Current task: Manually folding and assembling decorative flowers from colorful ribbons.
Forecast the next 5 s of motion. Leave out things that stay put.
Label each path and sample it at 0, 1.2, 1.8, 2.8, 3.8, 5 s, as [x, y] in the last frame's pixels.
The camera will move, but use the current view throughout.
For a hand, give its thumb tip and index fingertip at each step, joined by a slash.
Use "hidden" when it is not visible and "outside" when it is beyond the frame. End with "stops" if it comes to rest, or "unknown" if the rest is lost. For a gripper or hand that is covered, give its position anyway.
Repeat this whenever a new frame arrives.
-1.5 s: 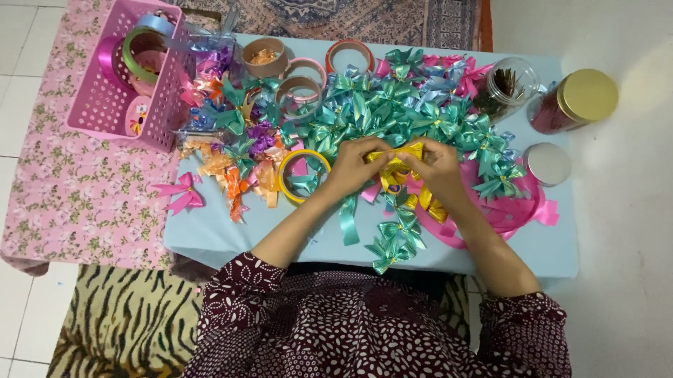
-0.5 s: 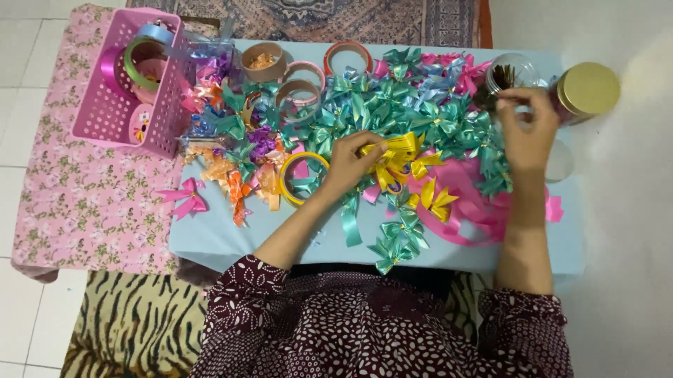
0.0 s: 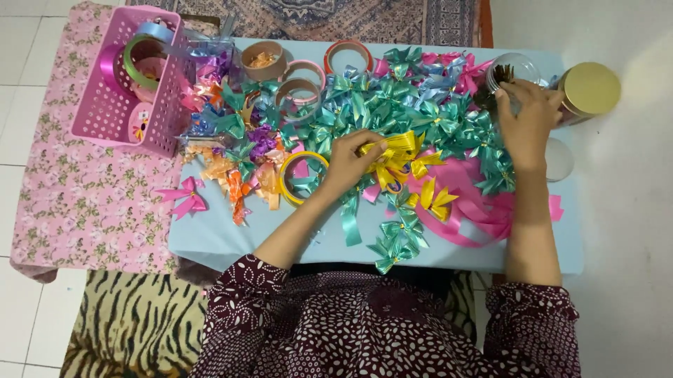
yellow satin ribbon bow: [395, 152] [392, 151] [379, 142] [382, 143] [390, 153] [385, 147]
gold twist tie: hidden [437, 121] [393, 153] [388, 153] [391, 152] [385, 151]
left hand: [383, 147]/[384, 147] [382, 145]/[385, 145] [373, 135]/[375, 134] [377, 141]/[377, 137] [387, 153]/[388, 148] [380, 142]/[378, 138]
right hand: [499, 94]/[500, 86] [448, 116]/[453, 105] [398, 157]/[397, 151] [394, 157]/[397, 142] [392, 155]/[395, 145] [387, 158]/[392, 150]

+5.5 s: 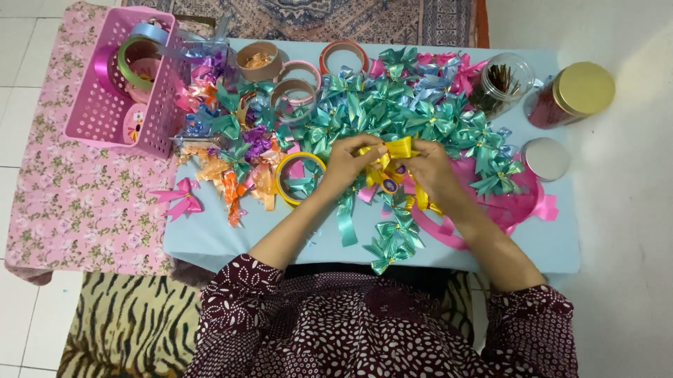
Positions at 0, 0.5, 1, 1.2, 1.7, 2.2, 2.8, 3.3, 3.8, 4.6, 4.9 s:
yellow satin ribbon bow: [387, 153] [394, 170] [393, 168] [393, 168] [390, 161] stops
gold twist tie: [387, 151] [395, 166] [392, 160] [393, 161] [390, 155] [390, 155] [386, 155] [385, 154] hidden hidden hidden
left hand: [385, 149]/[384, 143] [390, 169]/[394, 165] [384, 168]/[388, 167] [387, 165]/[390, 164] [383, 158]/[390, 154] [384, 160]/[389, 156] [384, 160]/[387, 154] [385, 153]/[386, 155] [387, 153]/[386, 156] [386, 165]/[387, 160] [386, 159]/[388, 155]
right hand: [394, 160]/[393, 147] [400, 160]/[396, 147] [393, 166]/[394, 158] [395, 163]/[395, 156] [394, 158]/[395, 150] [397, 157]/[393, 149] [392, 170]/[392, 150] [391, 171]/[392, 152] [392, 169]/[393, 155] stops

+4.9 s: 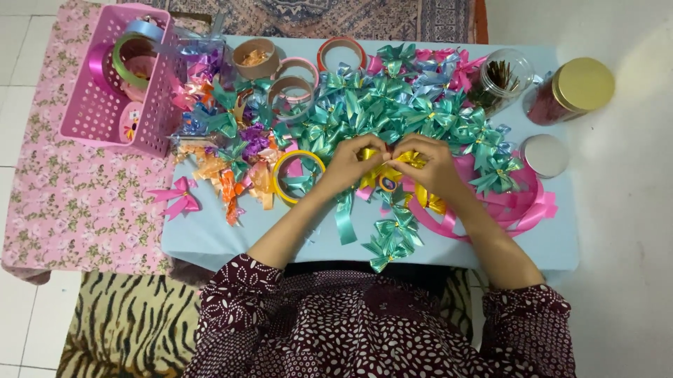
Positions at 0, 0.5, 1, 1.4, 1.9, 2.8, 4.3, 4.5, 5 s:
left hand: [386, 157]/[387, 154] [386, 161]/[387, 158] [389, 160]/[390, 159] [391, 161]/[390, 162] [395, 172]/[401, 162] [392, 155]/[393, 155] [388, 157]/[389, 154] [386, 168]/[387, 165] [384, 153]/[383, 150]
right hand: [391, 160]/[394, 156] [393, 157]/[396, 154] [392, 162]/[394, 156] [396, 157]/[394, 151] [398, 158]/[396, 157] [404, 140]/[394, 148] [407, 163]/[408, 160] [407, 164]/[411, 162] [392, 162]/[394, 155]

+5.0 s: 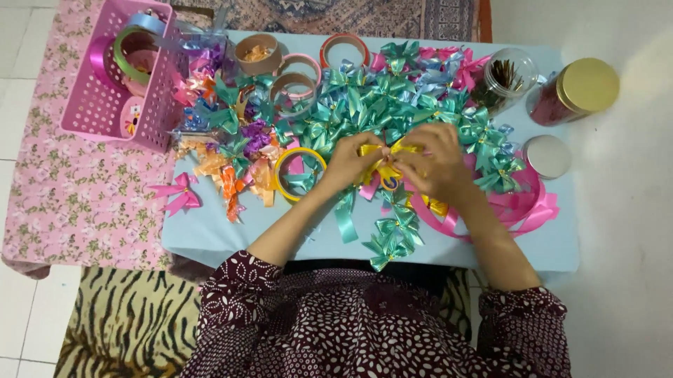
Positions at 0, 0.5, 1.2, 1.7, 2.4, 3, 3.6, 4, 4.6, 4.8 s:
right hand: [394, 163]/[397, 156] [386, 159]/[385, 159] [388, 154]/[388, 150] stops

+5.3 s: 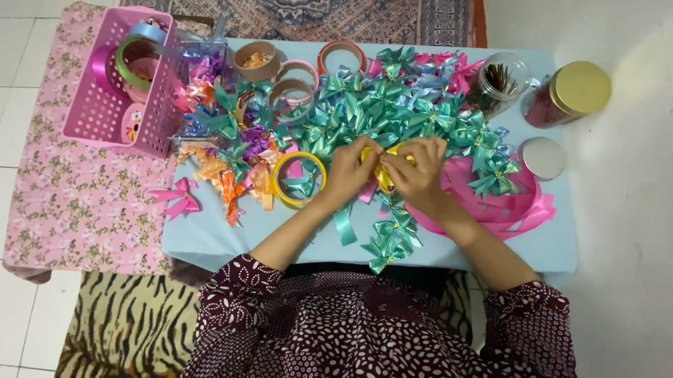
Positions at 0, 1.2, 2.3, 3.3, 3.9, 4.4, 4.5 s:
yellow satin ribbon bow: [383, 164] [381, 156] [407, 177] [425, 151] [419, 155] [399, 163] [385, 165]
left hand: [377, 153]/[379, 153] [379, 146]/[380, 142] [395, 171]/[397, 171] [387, 162]/[385, 163] [380, 158]/[383, 159] [375, 158]/[379, 157] [377, 153]/[379, 155]
right hand: [383, 155]/[386, 159] [383, 154]/[388, 154] [396, 167]/[390, 167] [391, 157]/[389, 157] stops

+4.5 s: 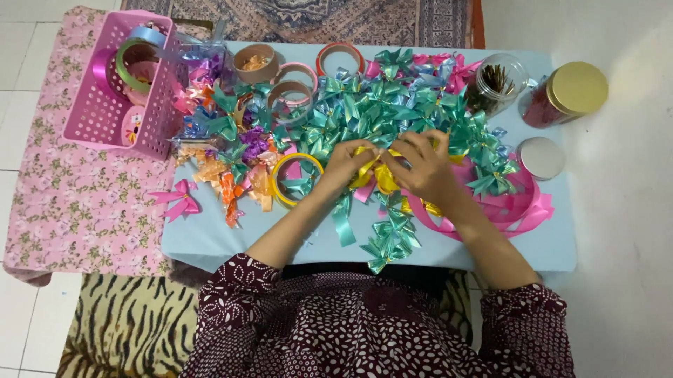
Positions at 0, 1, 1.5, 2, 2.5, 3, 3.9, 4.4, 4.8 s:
right hand: [388, 153]/[384, 156] [401, 153]/[403, 142] [401, 148]/[403, 140] [400, 149]/[405, 145] [394, 155]/[401, 150] [400, 150]/[405, 143] [399, 152]/[406, 147] [391, 159]/[399, 156] [392, 156]/[402, 160]

